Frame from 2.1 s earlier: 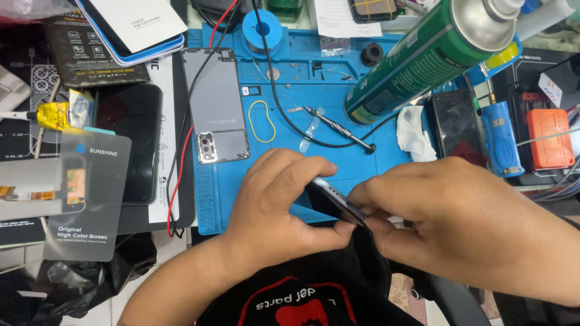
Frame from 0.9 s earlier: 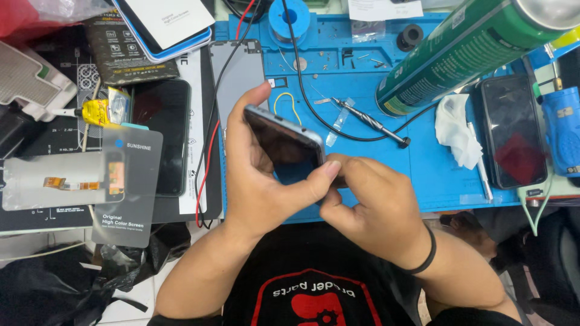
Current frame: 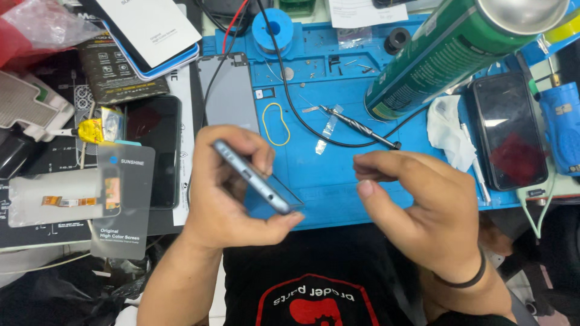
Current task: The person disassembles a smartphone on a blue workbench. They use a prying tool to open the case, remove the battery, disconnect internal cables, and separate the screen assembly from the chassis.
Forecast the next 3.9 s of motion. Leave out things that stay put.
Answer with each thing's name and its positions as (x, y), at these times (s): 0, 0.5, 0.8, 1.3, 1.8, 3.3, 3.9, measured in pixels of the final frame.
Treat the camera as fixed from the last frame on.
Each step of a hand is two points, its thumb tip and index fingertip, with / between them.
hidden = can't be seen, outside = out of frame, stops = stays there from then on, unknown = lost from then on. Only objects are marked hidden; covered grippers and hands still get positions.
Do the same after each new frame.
smartphone with black screen: (256, 179) (295, 194) (325, 206) (327, 189) hidden (287, 203) (282, 204)
green spray can: (453, 53) (453, 53) (477, 42) outside outside hidden hidden
left hand: (299, 219)/(252, 149) (333, 222)/(282, 177) (354, 228)/(305, 184) (344, 224)/(313, 167) (292, 245)/(278, 181) (308, 220)/(264, 190) (261, 210)/(251, 203)
right hand: (365, 185)/(367, 161) (454, 120)/(537, 53) (430, 89)/(487, 40) outside outside (313, 89)/(312, 79) outside

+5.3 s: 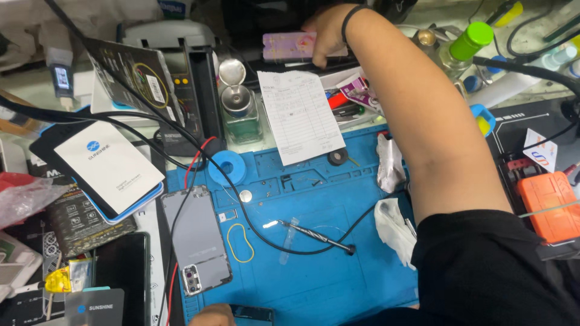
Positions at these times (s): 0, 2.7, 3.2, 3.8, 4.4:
smartphone with black screen: (252, 316) hidden outside outside outside
pink phone wrapped in rubber bands: (299, 46) (344, 48) (344, 48) (344, 48) hidden
green and white prying tool: hidden hidden hidden (313, 129) (390, 286)
left hand: (232, 321)/outside outside outside outside outside
right hand: (317, 82)/(299, 44) (320, 120)/(312, 119) (320, 127)/(313, 122) (322, 134)/(317, 124) (366, 247)/(346, 224)

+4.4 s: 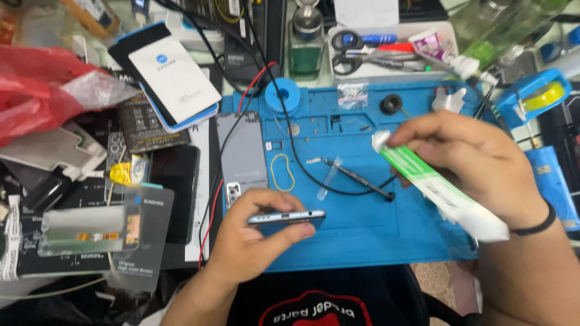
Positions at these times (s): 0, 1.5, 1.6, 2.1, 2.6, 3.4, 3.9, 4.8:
smartphone with black screen: (286, 221) (306, 230) (307, 232) (321, 245) (316, 246) (321, 251) (331, 250) (338, 269)
green and white prying tool: (440, 190) (407, 249) (404, 257) (425, 253) (425, 257) (432, 302) (429, 270) (445, 246)
left hand: (305, 235)/(286, 213) (325, 248)/(322, 223) (325, 251)/(323, 224) (340, 267)/(335, 239) (335, 268)/(330, 242) (339, 271)/(337, 244) (348, 274)/(338, 250) (351, 293)/(336, 270)
right hand: (422, 152)/(403, 132) (352, 235)/(366, 219) (352, 236)/(364, 222) (380, 254)/(389, 239) (378, 264)/(384, 247) (363, 256)/(367, 247) (370, 270)/(377, 251) (382, 249)/(379, 230)

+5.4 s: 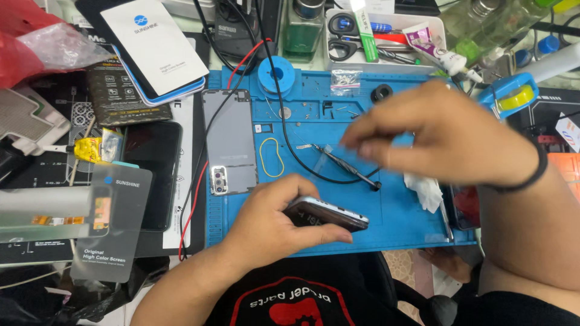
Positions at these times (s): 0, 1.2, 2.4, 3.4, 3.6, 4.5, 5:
smartphone with black screen: (326, 215) (270, 165) (309, 182) (326, 196) (327, 198) (313, 212) (331, 229)
left hand: (342, 241)/(314, 207) (316, 190)/(274, 151) (328, 228)/(286, 144) (323, 250)/(305, 154) (323, 246)/(307, 154) (293, 243)/(307, 175) (283, 232)/(330, 192)
right hand: (385, 140)/(369, 129) (338, 232)/(346, 212) (330, 238)/(336, 220) (353, 219)/(371, 171) (362, 212)/(374, 178) (366, 228)/(356, 213) (362, 236)/(351, 217)

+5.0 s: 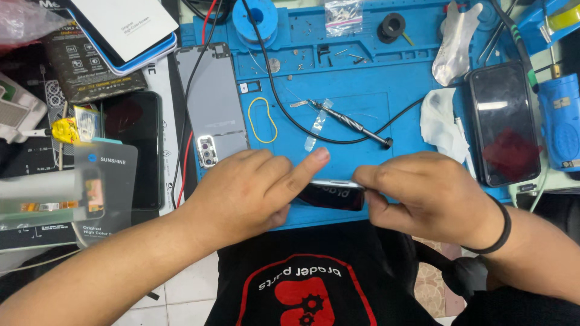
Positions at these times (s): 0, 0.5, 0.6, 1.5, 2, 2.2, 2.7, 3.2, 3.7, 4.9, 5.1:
smartphone with black screen: (332, 194) (328, 195) (329, 196) (341, 170) (355, 163) (357, 161) (360, 177) (339, 178) (322, 178) (321, 178) (311, 184)
light blue phone housing frame: hidden hidden hidden hidden hidden hidden (298, 176) (282, 190) (265, 195) (194, 109) (194, 115)
black motherboard cover plate: hidden hidden hidden hidden hidden hidden (357, 132) (332, 140) (315, 142) (318, 142) (299, 143)
left hand: (281, 200)/(325, 152) (291, 189)/(361, 191) (294, 186)/(364, 187) (357, 242)/(337, 169) (354, 234)/(343, 162) (349, 232)/(340, 156) (320, 236)/(310, 166) (286, 247)/(282, 183) (275, 264)/(274, 182) (231, 222)/(206, 184) (236, 227)/(214, 193)
right hand: (369, 199)/(354, 179) (372, 209)/(370, 198) (370, 209)/(363, 198) (362, 196)/(330, 167) (389, 197)/(363, 162) (391, 193)/(369, 160) (371, 186)/(353, 168) (344, 190)/(358, 170) (334, 187)/(351, 169) (233, 139)/(246, 133) (280, 155)/(302, 129)

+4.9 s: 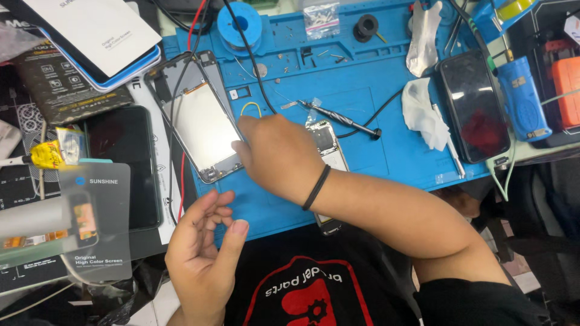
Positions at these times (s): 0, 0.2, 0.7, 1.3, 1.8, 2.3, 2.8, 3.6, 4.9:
smartphone with black screen: (328, 172) (319, 180) (320, 171) (333, 178) (330, 179) (340, 180) (341, 181) (332, 182) (332, 182)
black motherboard cover plate: (322, 138) (303, 141) (302, 159) (304, 184) (303, 184) (308, 188) (309, 191) (307, 185) (297, 174)
left hand: (245, 227)/(215, 192) (250, 232)/(225, 200) (282, 235)/(261, 211) (312, 214)/(271, 157) (311, 214)/(257, 158) (315, 215)/(244, 158) (310, 205)/(241, 161) (323, 206)/(257, 154) (324, 208)/(255, 146)
right hand: (237, 144)/(250, 137) (290, 152)/(309, 125) (335, 200)/(329, 133) (339, 193)/(326, 176) (312, 186)/(299, 166) (313, 182)/(281, 178) (304, 181)/(290, 173) (299, 172)/(287, 153) (301, 185)/(293, 173)

